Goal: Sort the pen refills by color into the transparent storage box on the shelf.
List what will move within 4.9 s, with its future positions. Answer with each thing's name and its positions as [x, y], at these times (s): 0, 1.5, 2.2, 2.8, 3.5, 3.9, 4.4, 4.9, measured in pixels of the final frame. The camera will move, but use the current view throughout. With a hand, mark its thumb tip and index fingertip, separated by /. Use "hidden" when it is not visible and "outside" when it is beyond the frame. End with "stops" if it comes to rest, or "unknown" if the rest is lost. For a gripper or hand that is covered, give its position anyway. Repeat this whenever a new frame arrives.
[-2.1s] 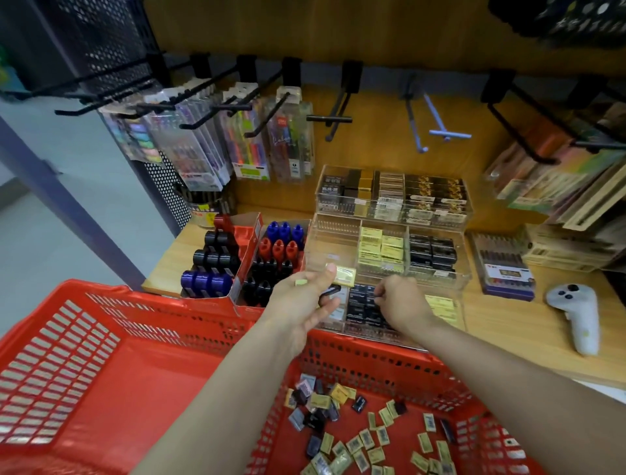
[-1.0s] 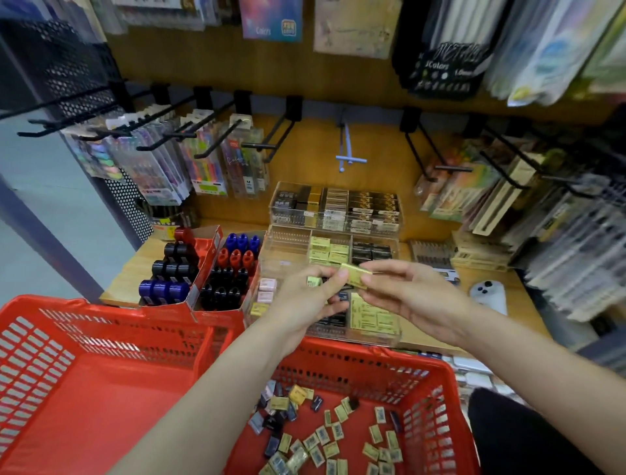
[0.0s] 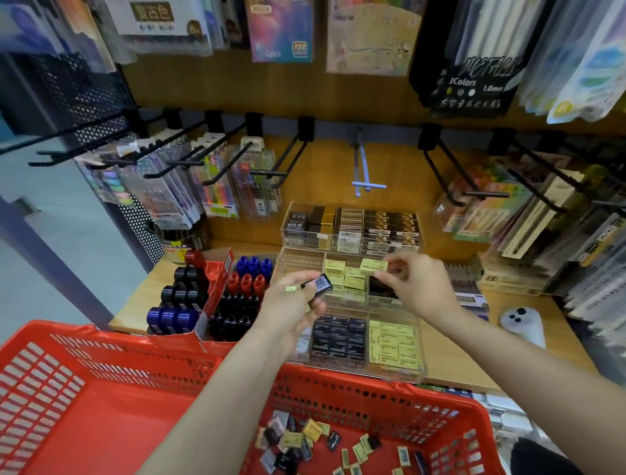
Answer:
yellow eraser-sized box: [373, 265] [355, 268] [355, 268] [355, 268] [355, 268] [355, 268] hidden hidden
black eraser-sized box: [319, 285] [351, 286] [425, 277] [401, 290] hidden hidden hidden hidden
yellow eraser-sized box: [291, 289] [319, 286] [329, 287] [330, 295] [396, 304] [377, 279] [337, 273] hidden
yellow eraser-sized box: hidden hidden [349, 305] [351, 300] [353, 305] [322, 314] [312, 300] [328, 280]
left hand: [316, 286]/[322, 272] [345, 297]/[346, 276] [353, 294]/[345, 284] [356, 299]/[352, 289] [387, 320]/[388, 287] [327, 300]/[332, 288] [313, 291]/[306, 285] [324, 282]/[318, 278]
right hand: [374, 271]/[382, 257] [359, 278]/[352, 285] [425, 286]/[426, 268] [401, 288]/[402, 278] [399, 314]/[395, 298] [374, 287]/[378, 269] [334, 272]/[341, 260] [327, 292]/[327, 267]

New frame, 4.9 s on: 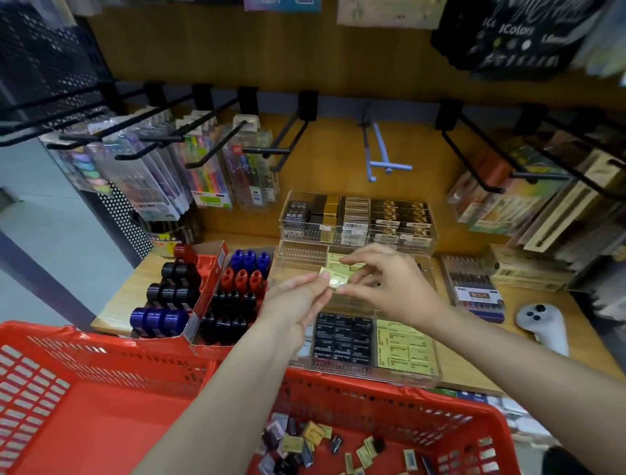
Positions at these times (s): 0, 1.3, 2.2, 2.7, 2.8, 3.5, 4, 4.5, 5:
yellow eraser-sized box: [335, 278] [360, 272] hidden hidden hidden hidden hidden hidden hidden
yellow eraser-sized box: hidden hidden hidden outside [341, 465] [428, 385] [411, 287] [340, 278] hidden
yellow eraser-sized box: hidden hidden hidden outside [286, 462] [362, 372] [311, 286] [294, 292] [319, 287]
yellow eraser-sized box: hidden hidden hidden hidden outside [348, 403] [304, 316] [281, 320] [299, 321]
left hand: [332, 280]/[324, 276] [355, 301]/[349, 274] outside outside/[287, 474] [283, 466]/[294, 460] [371, 371]/[386, 361] [315, 285]/[320, 286] [295, 289]/[293, 286] [317, 293]/[311, 289]
right hand: [335, 292]/[335, 263] [356, 274]/[359, 262] outside outside/[331, 471] outside/[342, 461] [421, 408]/[413, 356] [402, 295]/[408, 277] [337, 286]/[342, 274] [344, 278]/[337, 271]

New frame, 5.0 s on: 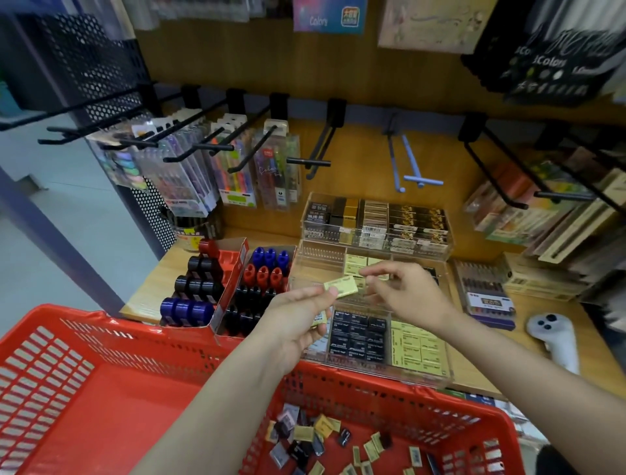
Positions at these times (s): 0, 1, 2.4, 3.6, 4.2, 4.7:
yellow eraser-sized box: [340, 287] [375, 282] hidden hidden hidden hidden
yellow eraser-sized box: [319, 318] [332, 303] [357, 258] stops
left hand: [339, 292]/[332, 288] [335, 308]/[338, 287] [332, 324]/[345, 273] outside/[320, 466] outside outside
right hand: [364, 280]/[356, 272] [368, 287]/[379, 273] [362, 254]/[364, 247] outside outside outside

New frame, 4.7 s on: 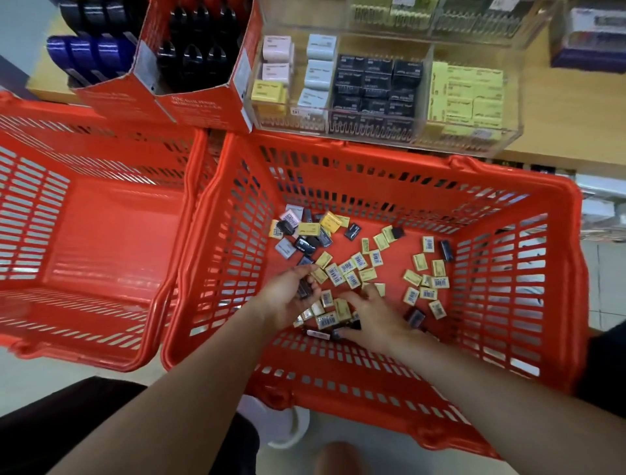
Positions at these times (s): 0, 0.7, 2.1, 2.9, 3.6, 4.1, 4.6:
black eraser-sized box: [304, 288] [294, 295] [424, 33] outside outside outside outside
black eraser-sized box: hidden hidden hidden hidden hidden [401, 3] outside
left hand: [316, 270]/[319, 271] [307, 279]/[308, 279] [419, 10]/[420, 31] outside outside outside outside
right hand: [337, 331]/[338, 294] [342, 312]/[339, 277] [549, 12]/outside outside outside outside outside

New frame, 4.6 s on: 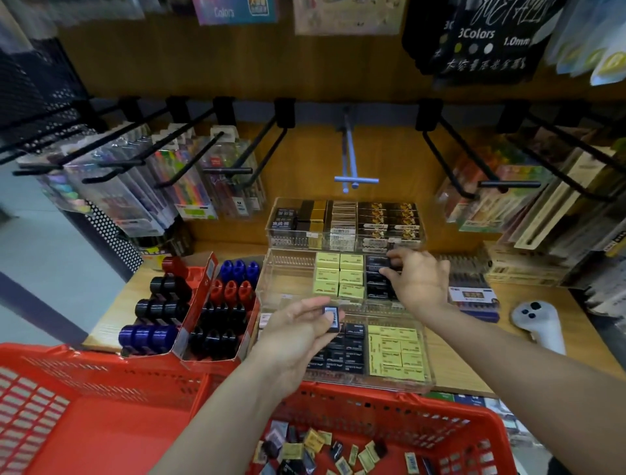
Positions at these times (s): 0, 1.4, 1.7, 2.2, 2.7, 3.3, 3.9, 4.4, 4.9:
black eraser-sized box: [332, 317] [353, 341] [345, 345] [353, 336] [352, 338] hidden hidden hidden hidden
black eraser-sized box: [428, 470] [428, 470] [428, 470] [428, 470] [428, 470] [428, 470] [428, 470] [398, 471] outside
left hand: [331, 320]/[333, 301] [333, 390]/[324, 337] [333, 392]/[327, 338] [339, 392]/[332, 337] [336, 392]/[330, 337] [330, 385]/[334, 344] outside outside outside
right hand: [381, 262]/[391, 250] [355, 344]/[358, 327] [356, 347]/[362, 342] [350, 339]/[357, 326] [354, 343]/[360, 330] [349, 336]/[346, 327] outside outside/[381, 461] outside

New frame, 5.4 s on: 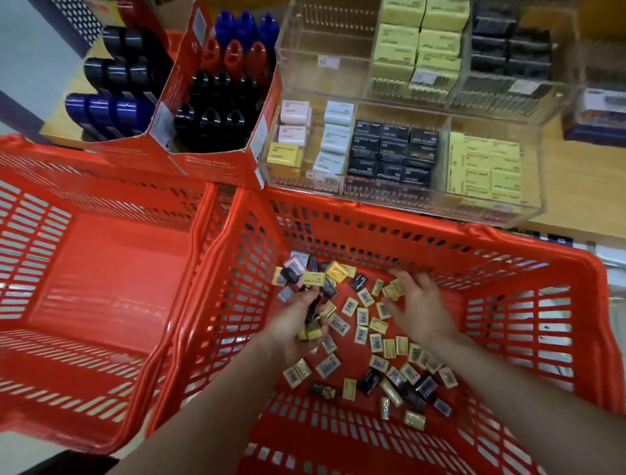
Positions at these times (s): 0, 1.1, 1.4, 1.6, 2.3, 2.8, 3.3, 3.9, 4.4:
yellow eraser-sized box: [393, 290] [389, 321] [394, 315] [389, 297] hidden hidden [527, 149] [493, 132] outside
black eraser-sized box: hidden hidden [408, 318] [423, 312] [549, 257] hidden hidden hidden outside
bunch of small yellow and black boxes: [311, 323] [327, 334] [328, 334] [337, 322] [607, 107] [567, 113] [439, 161] [458, 199] [506, 207]
left hand: [321, 287]/[324, 296] [343, 299]/[344, 308] [346, 302]/[346, 307] [367, 302]/[364, 301] outside unknown
right hand: [382, 298]/[393, 268] [382, 329]/[383, 310] [391, 322]/[388, 305] [378, 308]/[382, 293] unknown

